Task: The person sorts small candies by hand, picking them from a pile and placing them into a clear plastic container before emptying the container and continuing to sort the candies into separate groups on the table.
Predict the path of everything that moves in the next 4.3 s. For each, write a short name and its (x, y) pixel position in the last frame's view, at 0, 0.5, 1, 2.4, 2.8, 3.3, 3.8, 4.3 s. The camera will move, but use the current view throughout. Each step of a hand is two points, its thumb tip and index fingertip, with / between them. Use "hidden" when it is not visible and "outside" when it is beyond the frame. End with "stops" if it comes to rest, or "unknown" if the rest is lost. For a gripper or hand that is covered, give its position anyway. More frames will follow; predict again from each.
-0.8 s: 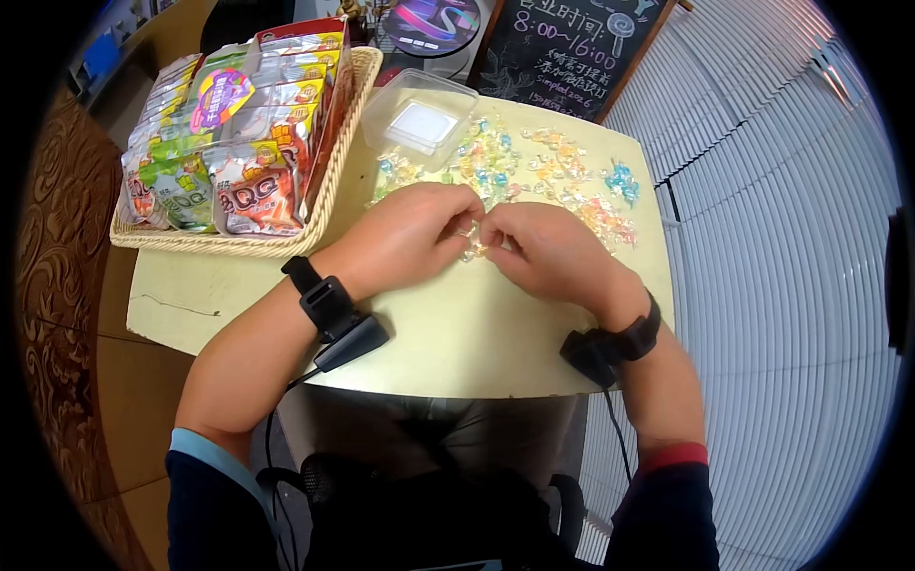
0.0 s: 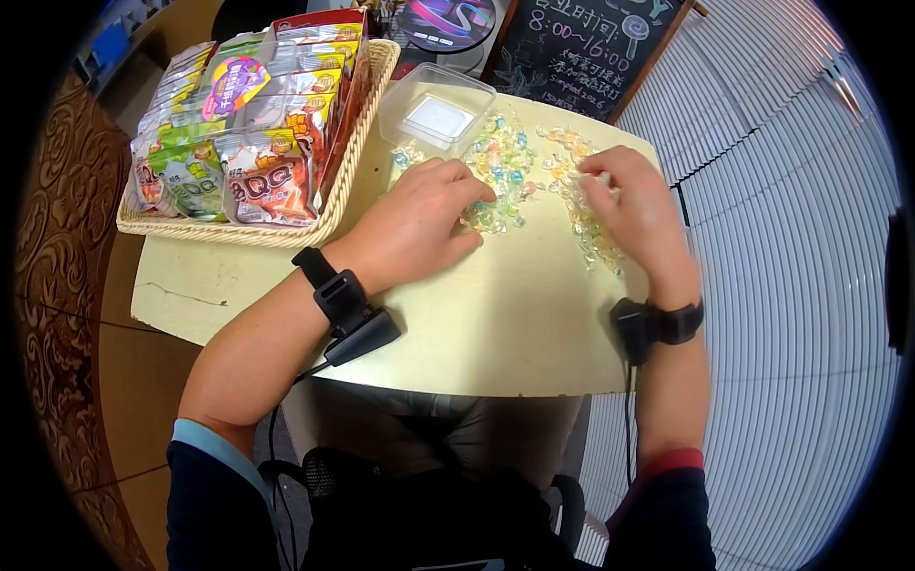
bunch of green and yellow wrapped candies: (496, 217) (496, 217) (494, 230) (589, 180) (569, 217) (498, 271) stops
cluster of yellow wrapped candies: (595, 240) (595, 240) (595, 240) (595, 240) (595, 240) (602, 245) (539, 288) (539, 288)
left hand: (471, 229)/(485, 194) (470, 230)/(485, 205) (474, 238)/(499, 192) (467, 206)/(468, 200) (470, 204)/(466, 198) (473, 213)/(467, 208) stops
right hand: (592, 185)/(590, 168) (536, 220)/(523, 197) (512, 250)/(512, 218) (575, 187)/(583, 169) (571, 218)/(580, 203) (619, 220)/(618, 214) (578, 231)/(566, 223) (574, 210)/(560, 205)

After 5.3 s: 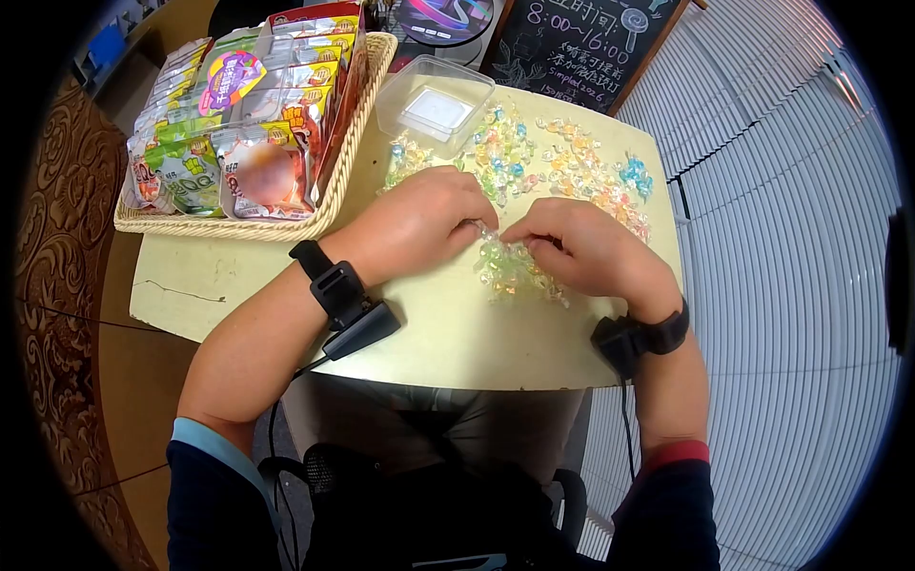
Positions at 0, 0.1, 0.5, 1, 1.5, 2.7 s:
blue wrapped candy: hidden hidden (477, 223) (494, 222) (516, 174) (648, 160)
left hand: (474, 224)/(488, 211) (473, 223)/(495, 207) (455, 213)/(494, 189) (476, 220)/(478, 202) (450, 193)/(456, 165) (468, 207)/(486, 178)
right hand: (535, 231)/(517, 229) (534, 234)/(517, 234) (547, 194)/(533, 190) (507, 225)/(499, 211) (514, 179)/(516, 165) (650, 152)/(657, 146)

